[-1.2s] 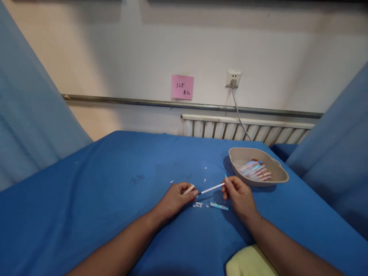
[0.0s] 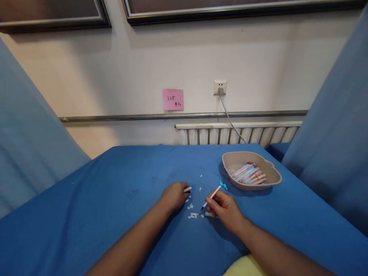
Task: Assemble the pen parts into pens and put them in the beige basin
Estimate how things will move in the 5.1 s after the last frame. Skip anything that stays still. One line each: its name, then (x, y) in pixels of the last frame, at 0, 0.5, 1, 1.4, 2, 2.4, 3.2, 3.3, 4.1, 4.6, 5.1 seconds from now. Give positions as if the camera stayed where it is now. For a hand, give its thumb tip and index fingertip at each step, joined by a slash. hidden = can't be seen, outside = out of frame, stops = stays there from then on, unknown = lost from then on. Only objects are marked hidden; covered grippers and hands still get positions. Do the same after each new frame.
pale pink pen barrel: (187, 189) (185, 193) (188, 200) (189, 201) (190, 202) (189, 201) (197, 205) (198, 206) (202, 212) (193, 205) (191, 201)
white pen refill: (212, 196) (217, 189) (216, 192) (216, 193) (213, 197) (214, 197) (218, 189) (218, 190) (209, 201) (199, 195) (197, 193)
light blue pen barrel: (209, 215) (209, 215) (209, 215) (209, 215) (209, 215) (209, 215) (209, 215) (209, 215) (209, 215) (209, 215) (207, 202)
left hand: (187, 195)/(188, 195) (195, 197)/(191, 200) (201, 204)/(199, 208) (201, 206)/(199, 210) (202, 207)/(200, 212) (202, 205)/(199, 206) (198, 199)/(203, 213) (200, 201)/(204, 214) (204, 206)/(209, 218) (198, 201)/(202, 200) (194, 198)/(199, 197)
right hand: (206, 199)/(208, 204) (212, 189)/(212, 193) (212, 192)/(211, 195) (212, 193)/(211, 197) (207, 199)/(208, 204) (207, 200)/(206, 205) (214, 191)/(213, 193) (213, 192)/(213, 194) (214, 192)/(211, 192) (211, 203)/(212, 204) (212, 206)/(208, 205)

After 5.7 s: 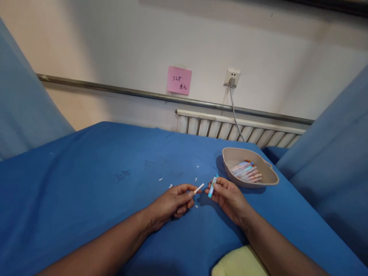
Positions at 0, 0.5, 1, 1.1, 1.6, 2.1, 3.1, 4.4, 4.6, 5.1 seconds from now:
pale pink pen barrel: (192, 194) (196, 199) (192, 195) (192, 195) (195, 203) (193, 205) (196, 209) (193, 204) (196, 205) (191, 204)
white pen refill: (199, 188) (203, 195) (199, 189) (199, 189) hidden hidden hidden hidden hidden hidden
light blue pen barrel: (212, 188) (214, 185) (212, 186) (214, 186) (208, 196) (203, 203) (213, 206) (207, 206) (208, 207) (210, 204)
left hand: (196, 193)/(200, 193) (200, 198)/(203, 200) (197, 193)/(200, 195) (197, 193)/(200, 196) (201, 205)/(203, 204) (200, 207)/(200, 212) (201, 210)/(198, 213) (195, 198)/(193, 211) (197, 203)/(191, 212) (196, 210)/(197, 208)
right hand: (215, 185)/(213, 185) (217, 181)/(216, 179) (215, 183)/(215, 186) (215, 182)/(215, 186) (205, 194)/(208, 197) (203, 199)/(206, 206) (199, 208)/(202, 214) (201, 207)/(199, 209) (202, 207)/(200, 207) (201, 203)/(202, 205)

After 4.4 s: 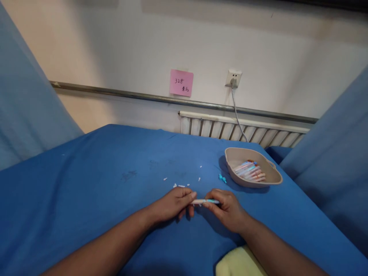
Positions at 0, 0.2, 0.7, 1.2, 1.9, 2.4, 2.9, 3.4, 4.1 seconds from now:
pale pink pen barrel: (197, 202) (200, 203) (196, 201) (198, 200) (170, 169) (175, 171) (177, 175) (182, 181) (183, 181)
light blue pen barrel: (211, 202) (212, 202) (214, 200) (208, 195) (174, 162) (179, 165) (182, 169) (188, 176) (189, 176)
left hand: (199, 196)/(197, 208) (201, 200)/(195, 209) (200, 207)/(202, 205) (202, 201)/(205, 204) (175, 166)/(177, 169) (180, 169)/(182, 173) (183, 174)/(184, 177) (188, 181)/(187, 186) (189, 181)/(186, 187)
right hand: (205, 205)/(204, 207) (206, 204)/(204, 205) (205, 201)/(206, 203) (206, 199)/(205, 197) (194, 190)/(192, 187) (185, 188)/(185, 187) (188, 189)/(186, 190) (199, 170)/(195, 172) (195, 172)/(188, 169)

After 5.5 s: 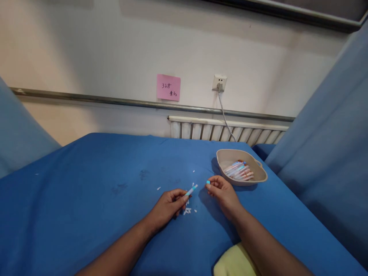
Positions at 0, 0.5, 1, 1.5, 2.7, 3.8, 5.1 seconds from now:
pale pink pen barrel: (186, 196) (188, 198) (189, 200) (188, 199) (189, 203) (187, 196) (189, 200)
light blue pen barrel: (192, 190) (194, 193) (195, 194) (194, 194) (197, 199) (193, 190) (197, 196)
small turquoise pen topper: (208, 182) (203, 193) (200, 189) (205, 183) (204, 193) (206, 188) (204, 190)
left hand: (191, 197)/(191, 201) (193, 199)/(192, 204) (195, 200)/(194, 204) (193, 200)/(193, 203) (195, 204)/(196, 210) (192, 197)/(192, 198) (194, 202)/(195, 206)
right hand: (207, 185)/(209, 182) (202, 194)/(201, 192) (200, 189)/(199, 189) (206, 184)/(205, 183) (204, 193)/(205, 196) (203, 189)/(205, 188) (206, 188)/(206, 191)

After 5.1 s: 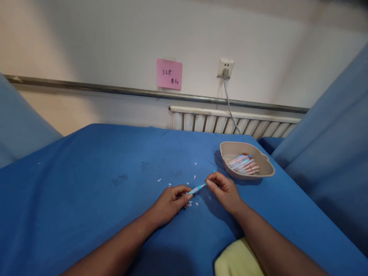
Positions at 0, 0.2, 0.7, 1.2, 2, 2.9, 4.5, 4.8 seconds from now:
pale pink pen barrel: (189, 194) (189, 196) (191, 198) (191, 193) (233, 149) (238, 151) hidden (231, 162)
light blue pen barrel: (197, 189) (197, 191) (198, 193) (197, 186) (233, 145) (238, 150) (244, 150) (241, 158)
small turquoise pen topper: (205, 184) (205, 186) (204, 188) (204, 178) (239, 139) (244, 149) (247, 149) (248, 155)
left hand: (195, 196)/(195, 200) (195, 197)/(194, 203) (196, 198)/(195, 208) (195, 192)/(196, 204) (240, 151)/(233, 154) (239, 152)/(237, 153) (253, 165)/(249, 166) (248, 151)/(242, 153)
right hand: (208, 182)/(207, 185) (205, 185)/(205, 188) (205, 184)/(205, 188) (216, 172)/(204, 178) (200, 172)/(196, 178) unknown

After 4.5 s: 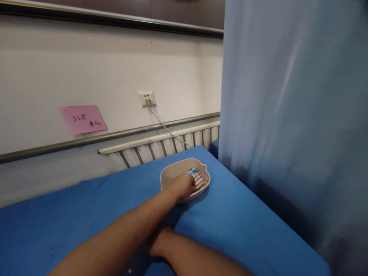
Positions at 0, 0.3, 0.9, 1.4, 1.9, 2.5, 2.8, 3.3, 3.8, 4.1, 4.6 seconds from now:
light blue pen barrel: (190, 173) (189, 183) stops
small turquoise plastic piece: (159, 214) (159, 214) (151, 230) (143, 245) (136, 254) outside (131, 275) (107, 273) (84, 271) outside outside
left hand: (197, 189)/(195, 190) (180, 181)/(180, 183) outside/(91, 273) outside/(106, 263) (130, 227)/(135, 215) outside/(137, 273) outside/(141, 256) (138, 251)/(130, 257) (90, 257)/(82, 263) (86, 272)/(83, 270) (89, 274)/(88, 270)

